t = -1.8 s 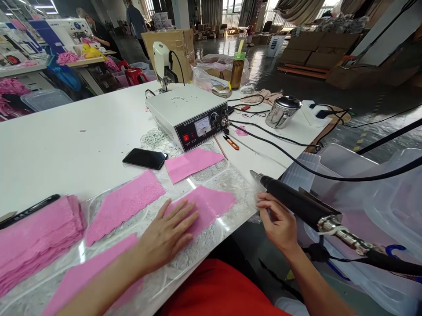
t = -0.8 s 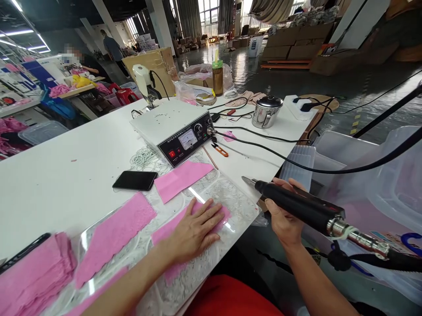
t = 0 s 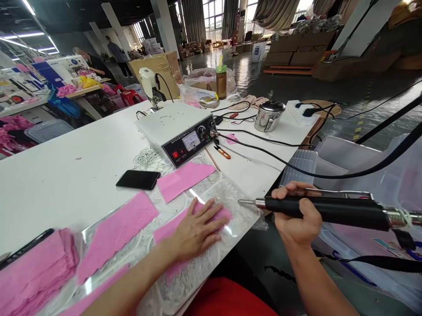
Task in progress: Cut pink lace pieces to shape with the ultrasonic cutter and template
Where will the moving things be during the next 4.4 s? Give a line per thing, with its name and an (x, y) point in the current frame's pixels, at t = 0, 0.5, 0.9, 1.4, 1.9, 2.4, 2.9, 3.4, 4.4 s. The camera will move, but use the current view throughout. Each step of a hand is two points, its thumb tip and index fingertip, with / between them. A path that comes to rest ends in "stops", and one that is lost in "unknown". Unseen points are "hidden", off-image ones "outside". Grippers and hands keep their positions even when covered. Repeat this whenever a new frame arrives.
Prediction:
black and silver ultrasonic cutter handpiece: (333, 210) (317, 204) (321, 207) (319, 207) (323, 208) (309, 233) (242, 251) (221, 274) (210, 283)
right hand: (295, 197)/(297, 186) (287, 200)/(282, 192) (288, 203)/(284, 195) (284, 203)/(282, 198) (287, 204)/(284, 197) (298, 231)/(289, 214) (228, 253)/(221, 238) (201, 279)/(197, 257) (188, 287)/(184, 269)

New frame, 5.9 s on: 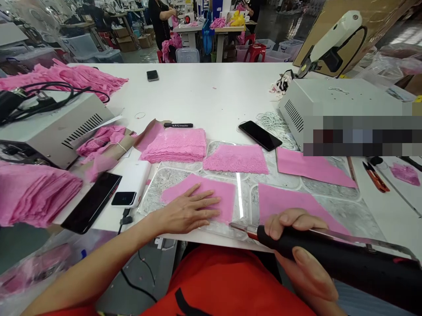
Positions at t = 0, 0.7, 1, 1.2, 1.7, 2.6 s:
black and silver ultrasonic cutter handpiece: (346, 262) (341, 259) (342, 255) (339, 255) (337, 254) (336, 254)
right hand: (298, 244)/(300, 230) (298, 243)/(297, 229) (299, 241)/(301, 226) (293, 239)/(295, 225) (291, 237)/(293, 226) (287, 237)/(290, 229)

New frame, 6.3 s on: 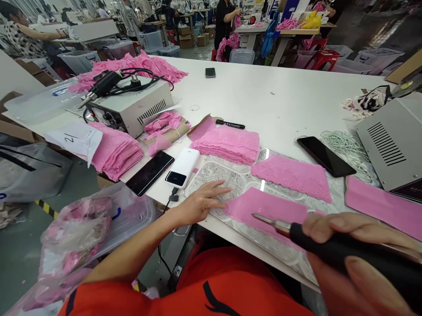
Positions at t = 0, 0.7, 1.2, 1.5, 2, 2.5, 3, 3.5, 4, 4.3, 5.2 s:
black and silver ultrasonic cutter handpiece: (376, 263) (308, 232) (315, 233) (384, 219) (357, 203) (352, 201) (344, 206) (334, 207) (330, 209) (310, 210) (309, 210)
left hand: (209, 200)/(225, 210) (208, 204)/(225, 212) (207, 202)/(226, 210) (216, 205)/(232, 205) (216, 207)/(230, 209) (215, 208)/(231, 209) (213, 211)/(230, 212) (211, 213)/(229, 213) stops
right hand: (328, 244)/(342, 234) (273, 221)/(276, 211) (271, 220)/(276, 212) (318, 195)/(327, 188) (302, 186)/(311, 180) (302, 186)/(310, 182) (295, 191)/(301, 186) (289, 195)/(293, 188) (285, 197)/(289, 191) (270, 199)/(273, 193) (265, 198)/(270, 196)

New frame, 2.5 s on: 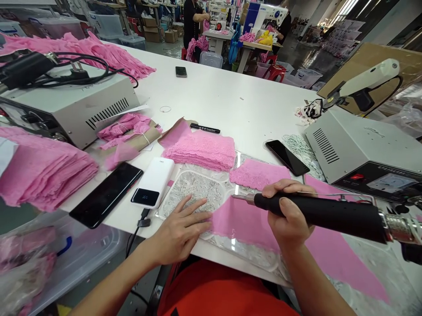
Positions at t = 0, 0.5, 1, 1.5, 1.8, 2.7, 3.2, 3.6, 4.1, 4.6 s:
black and silver ultrasonic cutter handpiece: (326, 213) (322, 219) (315, 222) (314, 226) (297, 231) (296, 231) (377, 224) (364, 220) (352, 217) (389, 224)
left hand: (197, 228)/(214, 227) (195, 232)/(213, 230) (192, 235)/(213, 233) (193, 239)/(212, 237) (192, 241)/(212, 238) (193, 239)/(214, 237) (197, 237)/(218, 227) stops
right hand: (282, 199)/(289, 194) (277, 204)/(282, 199) (272, 210)/(276, 203) (270, 214)/(272, 207) (257, 220)/(259, 212) (252, 219)/(256, 215) (320, 205)/(326, 198) (311, 203)/(317, 197) (304, 200)/(311, 195) (328, 204)/(334, 201)

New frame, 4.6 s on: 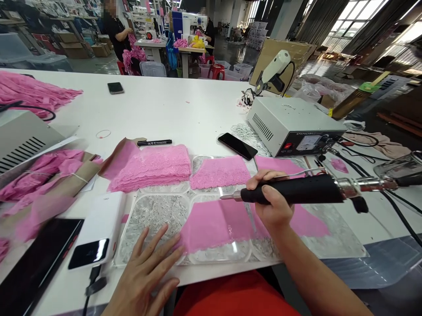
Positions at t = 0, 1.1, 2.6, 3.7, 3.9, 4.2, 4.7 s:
black and silver ultrasonic cutter handpiece: (300, 190) (330, 192) (346, 202) (376, 201) (356, 193) (347, 191) (344, 189)
left hand: (170, 271)/(187, 249) (167, 271)/(184, 248) (167, 271)/(184, 247) (205, 259)/(222, 247) (251, 253)/(263, 241) (264, 254)/(271, 239) (264, 254)/(271, 240)
right hand: (263, 188)/(266, 183) (292, 187)/(295, 182) (299, 196)/(301, 193) (325, 194)/(329, 189) (313, 187)/(317, 182) (307, 183)/(312, 179) (304, 183)/(308, 180)

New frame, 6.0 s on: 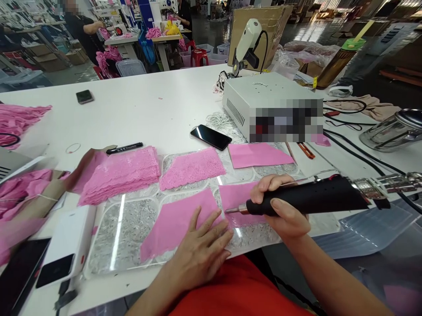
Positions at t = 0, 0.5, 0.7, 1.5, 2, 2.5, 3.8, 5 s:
black and silver ultrasonic cutter handpiece: (315, 197) (332, 192) (334, 181) (338, 178) (356, 182) (358, 181) (410, 196) outside
left hand: (226, 248)/(234, 234) (226, 246)/(234, 231) (225, 246)/(234, 228) (225, 244)/(235, 226) (223, 242)/(234, 226) (223, 241)/(233, 225) stops
right hand: (273, 199)/(273, 192) (284, 189)/(286, 182) (290, 177)/(294, 172) (294, 172)/(300, 168) (308, 175)/(313, 171) (312, 173)/(318, 169) (349, 181)/(355, 179) (367, 192)/(377, 189)

